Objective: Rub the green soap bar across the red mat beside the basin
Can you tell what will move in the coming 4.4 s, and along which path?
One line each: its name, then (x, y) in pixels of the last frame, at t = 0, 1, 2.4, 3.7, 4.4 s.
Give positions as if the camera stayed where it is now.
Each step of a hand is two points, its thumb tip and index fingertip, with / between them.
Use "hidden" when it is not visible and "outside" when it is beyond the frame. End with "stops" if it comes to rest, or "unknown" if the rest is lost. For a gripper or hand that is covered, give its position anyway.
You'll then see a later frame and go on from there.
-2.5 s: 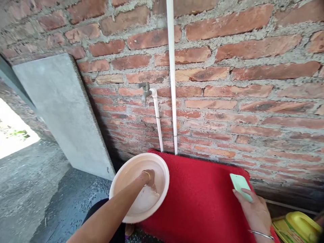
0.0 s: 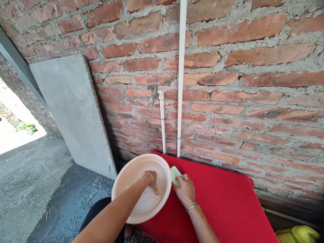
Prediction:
light green soap bar: (176, 176) (232, 193) (245, 209) hidden (204, 208)
right hand: (176, 184)/(176, 180) (228, 199)/(228, 196) (243, 216)/(241, 211) unknown

